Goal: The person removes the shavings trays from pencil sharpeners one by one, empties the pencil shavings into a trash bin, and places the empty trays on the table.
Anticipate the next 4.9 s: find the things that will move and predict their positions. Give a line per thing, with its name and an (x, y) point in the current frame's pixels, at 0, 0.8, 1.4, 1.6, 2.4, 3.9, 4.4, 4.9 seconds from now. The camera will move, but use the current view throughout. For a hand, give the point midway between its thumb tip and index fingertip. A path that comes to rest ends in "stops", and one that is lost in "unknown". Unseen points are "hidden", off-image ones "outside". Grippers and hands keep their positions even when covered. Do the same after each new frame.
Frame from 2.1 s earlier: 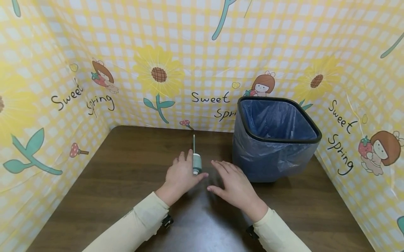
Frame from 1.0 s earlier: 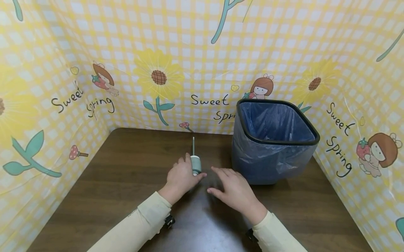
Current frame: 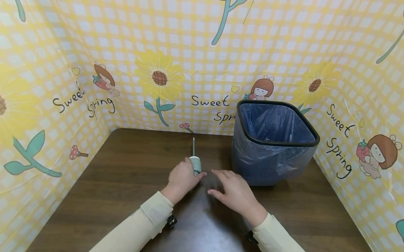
mint green pencil sharpener with pencil inserted: (196, 166) (195, 166) (195, 165) (195, 165) (195, 163) (186, 164) stops
left hand: (189, 165) (189, 165) (190, 167) (190, 167) (189, 165) (180, 165) stops

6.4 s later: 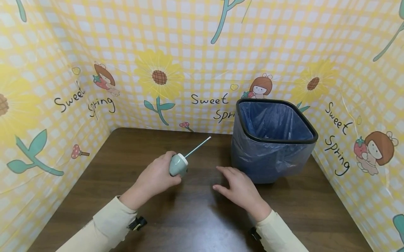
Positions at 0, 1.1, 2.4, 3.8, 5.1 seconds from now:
mint green pencil sharpener with pencil inserted: (179, 165) (182, 169) (184, 171) (185, 174) (189, 175)
translucent shavings tray: hidden hidden (192, 179) (194, 184) (198, 186)
left hand: (171, 165) (176, 167) (179, 169) (180, 172) (185, 173)
right hand: (208, 176) (206, 176) (203, 176) (195, 177) (190, 180)

